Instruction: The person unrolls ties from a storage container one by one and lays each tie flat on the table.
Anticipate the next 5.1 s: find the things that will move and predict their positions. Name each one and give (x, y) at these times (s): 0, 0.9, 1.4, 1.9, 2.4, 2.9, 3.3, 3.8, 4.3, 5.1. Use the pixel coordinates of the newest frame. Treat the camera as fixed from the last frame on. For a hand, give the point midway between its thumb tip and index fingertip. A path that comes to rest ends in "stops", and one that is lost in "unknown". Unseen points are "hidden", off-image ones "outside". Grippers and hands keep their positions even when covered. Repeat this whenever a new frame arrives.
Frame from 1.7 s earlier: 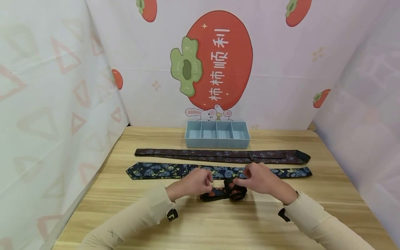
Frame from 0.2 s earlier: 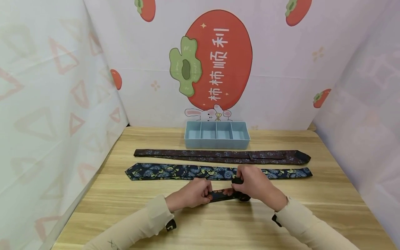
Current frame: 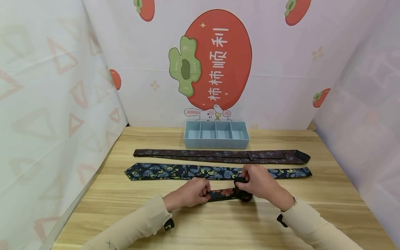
left hand: (210, 198) (204, 198) (202, 198) (198, 198) (193, 197) (193, 197) (192, 197) (190, 197) (184, 197) (181, 196)
right hand: (241, 184) (249, 186) (245, 191) (257, 189) (270, 187) (255, 188) (257, 191) (269, 188) (283, 187) (266, 191)

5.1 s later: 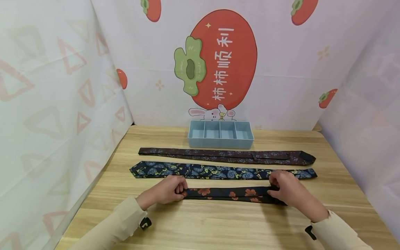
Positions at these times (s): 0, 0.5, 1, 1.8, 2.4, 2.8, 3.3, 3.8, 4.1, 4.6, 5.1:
left hand: (185, 195) (182, 195) (175, 195) (173, 195) (168, 195) (164, 195) (163, 195) (155, 194) (152, 194) (150, 194) (142, 194)
right hand: (270, 191) (284, 190) (293, 186) (291, 189) (305, 185) (301, 183) (291, 187) (306, 184) (305, 184) (295, 188) (307, 185)

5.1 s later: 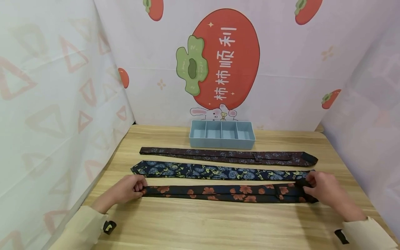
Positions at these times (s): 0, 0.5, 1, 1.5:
right hand: (309, 186) (314, 185) (305, 189) (323, 188)

